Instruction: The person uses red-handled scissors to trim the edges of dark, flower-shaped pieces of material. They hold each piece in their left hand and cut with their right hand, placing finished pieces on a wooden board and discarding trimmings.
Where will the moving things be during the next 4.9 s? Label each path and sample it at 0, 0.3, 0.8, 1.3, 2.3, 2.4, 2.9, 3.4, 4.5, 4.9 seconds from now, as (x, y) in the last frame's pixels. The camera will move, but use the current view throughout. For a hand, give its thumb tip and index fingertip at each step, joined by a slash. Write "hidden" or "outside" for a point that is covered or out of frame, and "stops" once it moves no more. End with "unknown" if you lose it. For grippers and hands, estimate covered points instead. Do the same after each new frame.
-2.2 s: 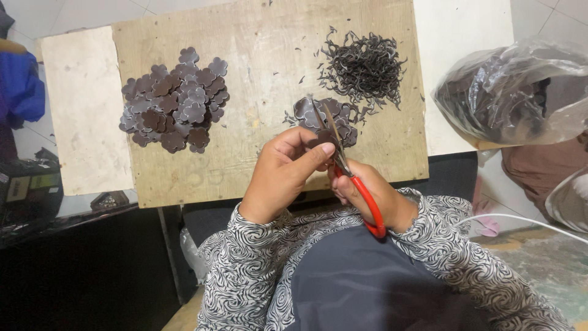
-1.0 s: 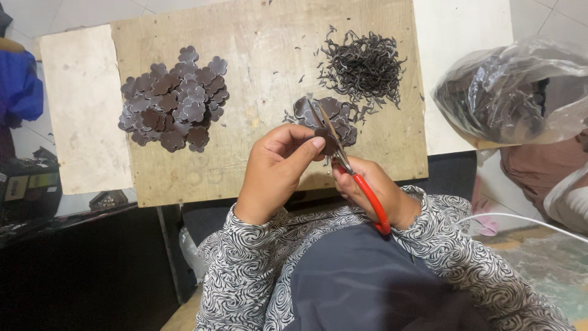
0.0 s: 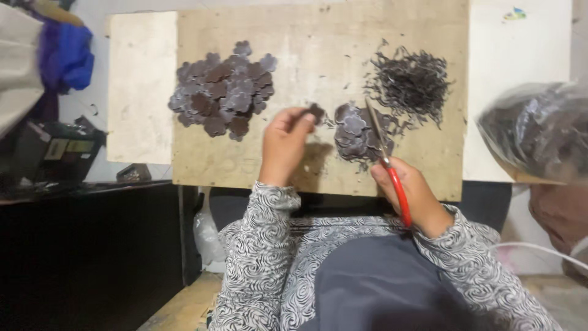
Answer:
red-handled scissors: (386, 160) (377, 160) (338, 123) (321, 125) (325, 126) (326, 126) (428, 121) (462, 128) (441, 130) (440, 130)
dark brown flower-shaped piece: hidden hidden hidden hidden hidden hidden hidden hidden (338, 121) (354, 121)
left hand: (308, 116)/(307, 109) (261, 110)/(218, 96) (436, 206)/(435, 181) (437, 235)/(459, 220) (435, 237)/(459, 224) (435, 237)/(458, 223) (385, 189)/(388, 167) (372, 161)/(330, 116) (322, 119)/(353, 110) (341, 121)/(372, 110)
right hand: (374, 170)/(374, 180) (361, 169)/(373, 168) (358, 137)/(362, 121) (343, 130)/(346, 120) (346, 134)/(350, 121) (346, 134)/(352, 121) (409, 126)/(418, 123) (440, 134)/(436, 142) (417, 136)/(426, 138) (417, 136)/(426, 137)

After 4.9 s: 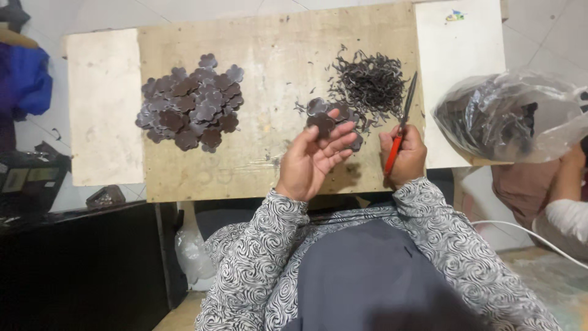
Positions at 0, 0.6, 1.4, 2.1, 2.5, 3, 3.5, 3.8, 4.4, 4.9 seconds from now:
red-handled scissors: (402, 127) (389, 116) (357, 175) stops
dark brown flower-shaped piece: (321, 125) (339, 139) (334, 141) (335, 138) (332, 141) (326, 141) (325, 141) (324, 140) (329, 143) (331, 144)
left hand: (308, 126)/(336, 113) (335, 145)/(342, 134) (335, 148)/(330, 142) (337, 144)/(332, 144) (333, 146)/(327, 144) (329, 146)/(324, 139) (326, 147)/(315, 130) (325, 146)/(311, 126) (331, 150)/(313, 127) (332, 150)/(326, 145)
right hand: (382, 134)/(391, 135) (352, 146)/(366, 132) (359, 199)/(339, 170) (357, 195)/(340, 189) (358, 199)/(346, 199) (357, 203)/(352, 203) (355, 199)/(354, 204) (353, 197)/(353, 204) (356, 198)/(353, 201) (358, 197)/(346, 199)

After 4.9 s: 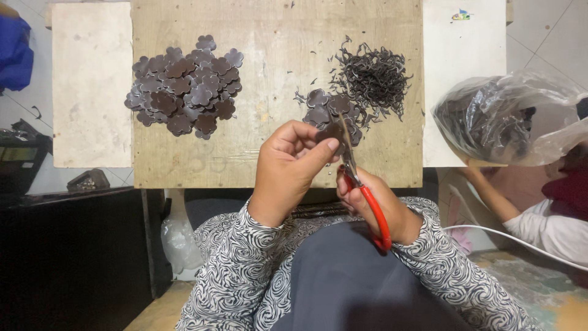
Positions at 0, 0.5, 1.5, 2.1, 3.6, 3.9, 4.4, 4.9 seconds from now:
dark brown flower-shaped piece: (331, 138) (334, 146) (342, 149) (337, 145) (320, 140) (318, 140) (319, 144) (316, 139)
left hand: (331, 144)/(325, 138) (335, 150)/(333, 146) (343, 152)/(340, 154) (335, 148)/(334, 149) (321, 139)/(323, 140) (322, 143)/(321, 138) (325, 147)/(323, 141) (320, 146)/(313, 128)

